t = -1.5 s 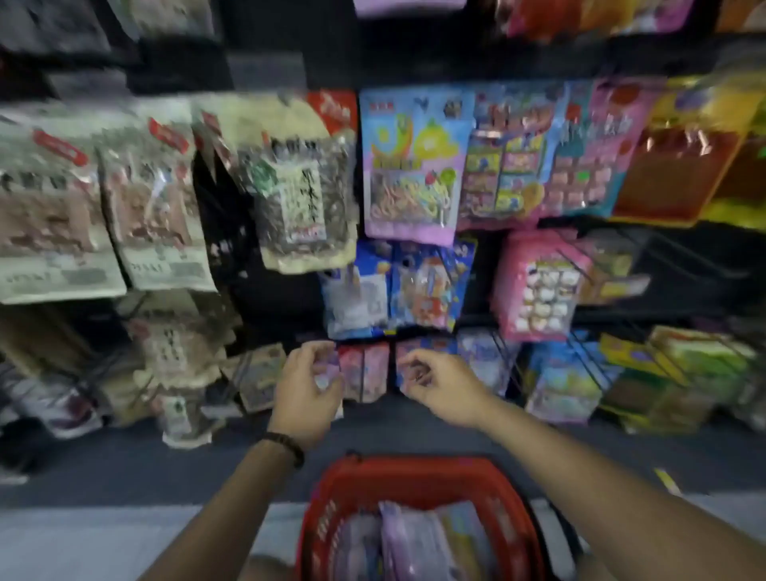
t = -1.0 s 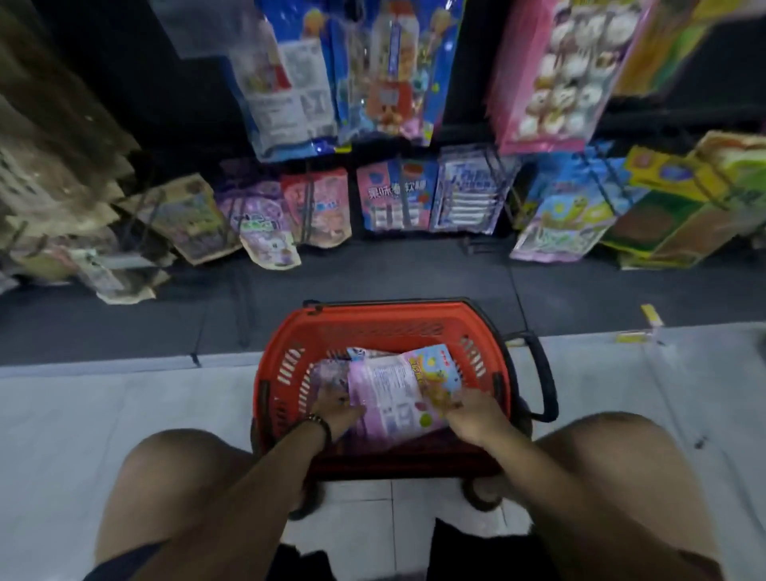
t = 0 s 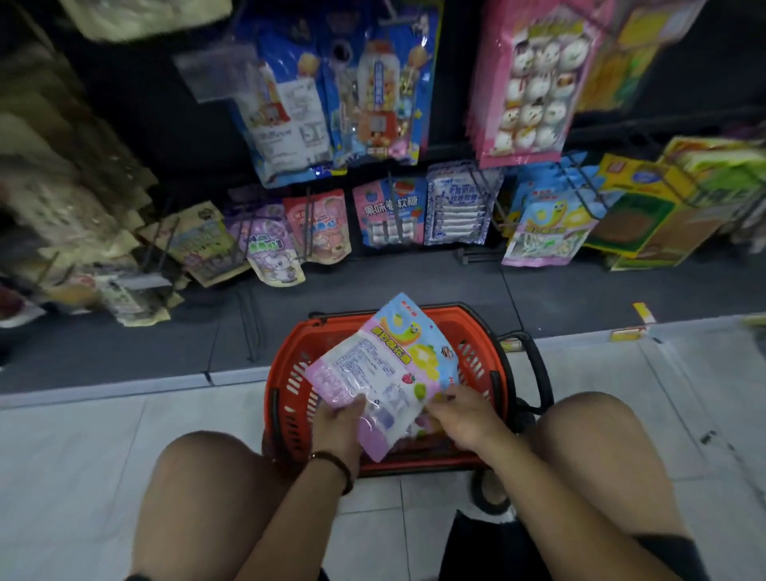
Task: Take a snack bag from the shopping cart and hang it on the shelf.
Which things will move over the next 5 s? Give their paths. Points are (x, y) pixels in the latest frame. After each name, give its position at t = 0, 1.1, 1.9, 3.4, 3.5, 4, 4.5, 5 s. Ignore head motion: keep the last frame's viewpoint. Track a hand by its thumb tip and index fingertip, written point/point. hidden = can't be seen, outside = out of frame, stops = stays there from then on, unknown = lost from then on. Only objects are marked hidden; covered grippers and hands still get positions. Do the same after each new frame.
blue and pink marshmallow bag: (385, 374) (390, 331) (381, 141) outside outside outside stops
left hand: (365, 407)/(363, 392) (363, 345)/(377, 342) (336, 152)/(290, 29) outside outside (360, 292)/(362, 275) (367, 412)/(365, 405) (381, 386)/(374, 403)
right hand: (422, 398)/(431, 417) (418, 335)/(418, 304) (433, 113)/outside outside outside (411, 273)/(413, 250) (412, 405)/(421, 411) (406, 418)/(403, 421)

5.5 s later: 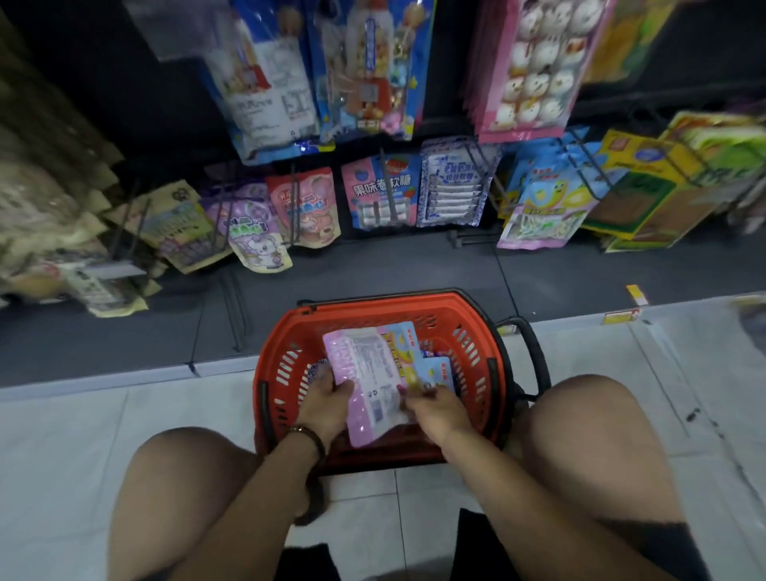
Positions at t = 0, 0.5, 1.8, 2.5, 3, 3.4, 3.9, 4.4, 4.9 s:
blue and pink marshmallow bag: (376, 377) (405, 325) (335, 73) outside outside outside outside outside outside
blue and pink marshmallow bag: (429, 377) (429, 377) (429, 377) (429, 377) (429, 377) (429, 377) (429, 377) (429, 377) (398, 385)
left hand: (352, 384)/(355, 374) (362, 398)/(353, 369) (244, 37)/outside unknown
right hand: (397, 391)/(408, 404) (448, 325)/(444, 314) (382, 57)/outside outside outside outside outside (413, 392)/(419, 383) (418, 392)/(424, 397)

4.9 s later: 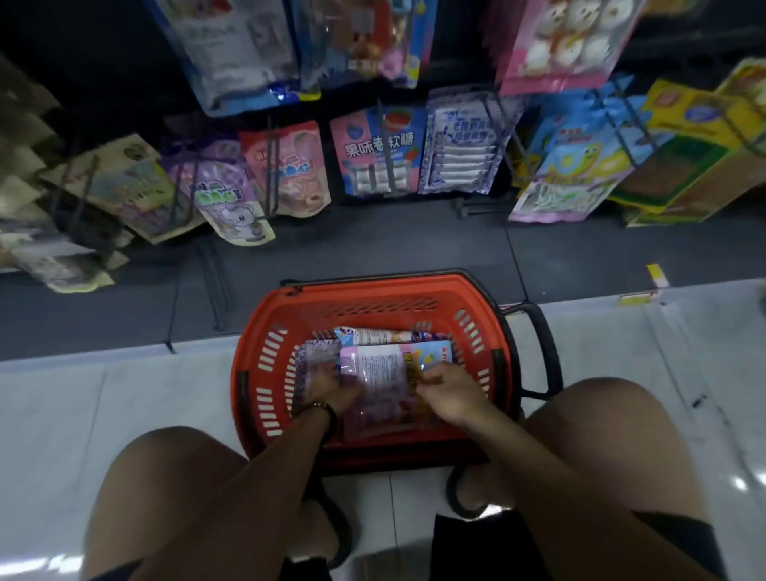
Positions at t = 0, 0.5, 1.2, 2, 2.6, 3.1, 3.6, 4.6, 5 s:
blue and pink marshmallow bag: (393, 381) (388, 367) (399, 323) (414, 113) hidden hidden hidden hidden hidden
left hand: (351, 396)/(348, 389) (364, 359)/(351, 359) (345, 376)/(345, 339) (318, 227)/(217, 95) outside unknown
right hand: (415, 389)/(422, 395) (412, 391)/(420, 407) (464, 337)/(449, 315) (507, 130)/(501, 102) unknown

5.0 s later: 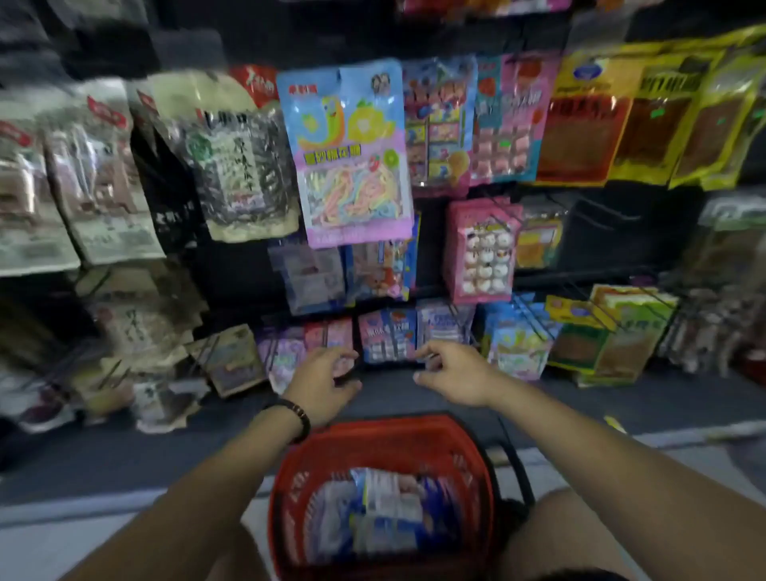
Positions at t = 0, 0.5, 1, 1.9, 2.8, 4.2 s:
dark blue candy machine bag: (401, 501) (395, 484) (400, 483) (386, 447) (413, 448) (403, 294)
left hand: (359, 387)/(352, 360) (372, 511)/(359, 509) (385, 498)/(382, 509) (363, 492)/(361, 483) (384, 461)/(380, 462) (380, 318)/(376, 307)
right hand: (414, 378)/(418, 359) (418, 524)/(426, 527) (421, 511)/(421, 509) (413, 474)/(425, 473) (419, 472)/(417, 449) (420, 308)/(422, 296)

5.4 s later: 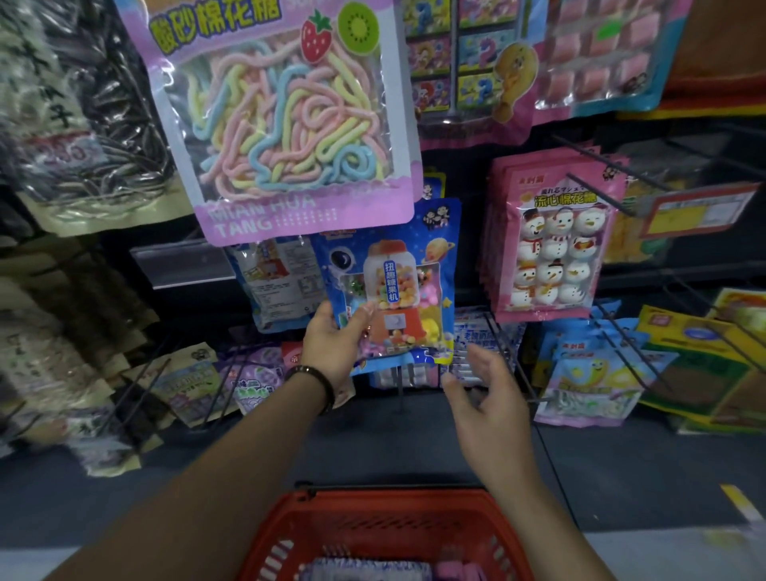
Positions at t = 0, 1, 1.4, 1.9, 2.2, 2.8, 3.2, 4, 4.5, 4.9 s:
dark blue candy machine bag: hidden outside outside outside outside outside (382, 575) (379, 548) (399, 394) (400, 345)
left hand: (370, 292)/(341, 300) outside outside outside outside outside outside outside/(335, 560) (350, 427)/(354, 394) (361, 368)/(364, 342)
right hand: (448, 374)/(467, 345) outside outside outside outside outside outside outside/(435, 547) (452, 428)/(470, 386) (458, 376)/(473, 337)

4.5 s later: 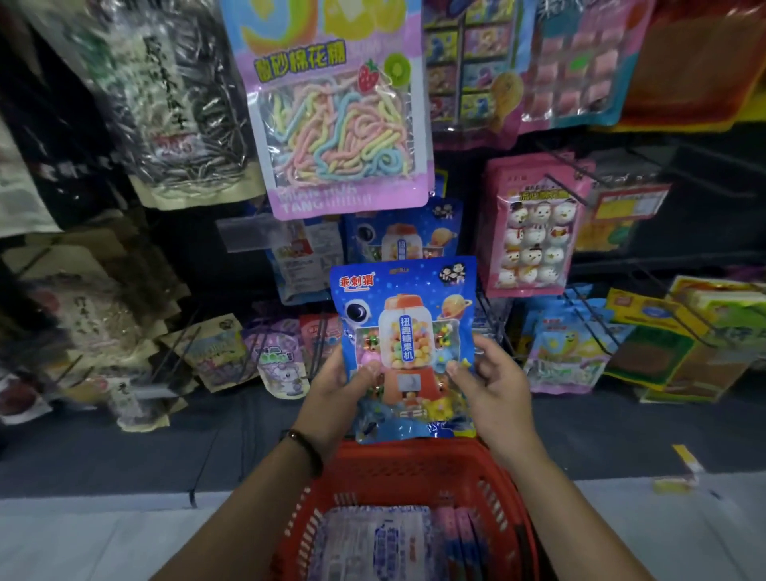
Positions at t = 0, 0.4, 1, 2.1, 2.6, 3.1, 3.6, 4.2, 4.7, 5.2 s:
dark blue candy machine bag: (407, 347) (410, 307) (409, 292) (401, 265) stops
white candy bag with blue patterned border: (373, 544) (373, 544) (373, 544) (373, 544) (366, 532) (364, 522) (378, 518) (391, 519) (407, 499) (390, 499)
left hand: (373, 363)/(375, 340) (381, 321)/(382, 302) (376, 308)/(379, 291) (361, 340)/(347, 333) (345, 529)/(346, 529) (349, 514)/(348, 511) (344, 529)/(340, 509) (354, 511)/(354, 484) (409, 533)/(364, 476) (379, 473)/(366, 440)
right hand: (450, 364)/(464, 335) (456, 328)/(467, 300) (455, 310)/(472, 273) (444, 389)/(441, 375) (419, 550)/(432, 569) (411, 569)/(420, 560) (414, 528)/(407, 513) (458, 459)/(464, 437) (437, 498)/(438, 472) (468, 460)/(490, 427)

